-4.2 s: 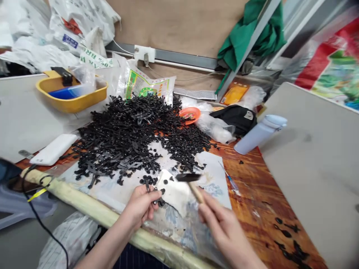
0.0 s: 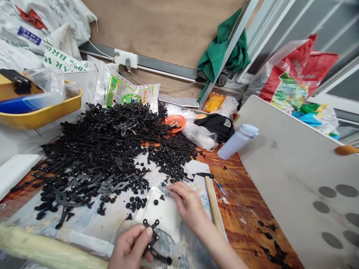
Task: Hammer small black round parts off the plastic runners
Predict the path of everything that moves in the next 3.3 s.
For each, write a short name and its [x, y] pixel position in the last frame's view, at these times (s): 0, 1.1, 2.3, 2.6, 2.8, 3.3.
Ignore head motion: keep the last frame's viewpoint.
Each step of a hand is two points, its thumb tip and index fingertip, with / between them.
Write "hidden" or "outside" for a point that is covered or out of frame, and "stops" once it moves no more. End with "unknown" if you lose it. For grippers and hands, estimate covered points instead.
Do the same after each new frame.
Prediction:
small hammer with wooden handle: [212, 196] [212, 196] [212, 196] [212, 196] [212, 196] [222, 203]
left hand: [155, 227]/[148, 248] [154, 228]/[145, 249] [152, 228]/[145, 249] [153, 228]/[144, 250] [154, 228]/[145, 250] [157, 222]/[152, 241]
right hand: [172, 195]/[165, 195] [169, 201]/[168, 202] [157, 211]/[158, 214] [169, 203]/[168, 209] [169, 217]/[166, 218] [209, 200]/[214, 195]

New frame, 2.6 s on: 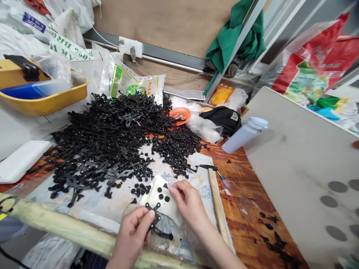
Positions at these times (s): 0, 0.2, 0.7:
small hammer with wooden handle: [215, 190] [215, 190] [223, 190]
left hand: [156, 210]/[148, 229] [157, 211]/[149, 229] [161, 206]/[155, 222]
right hand: [172, 190]/[171, 195] [171, 203]/[169, 203] [211, 190]/[217, 186]

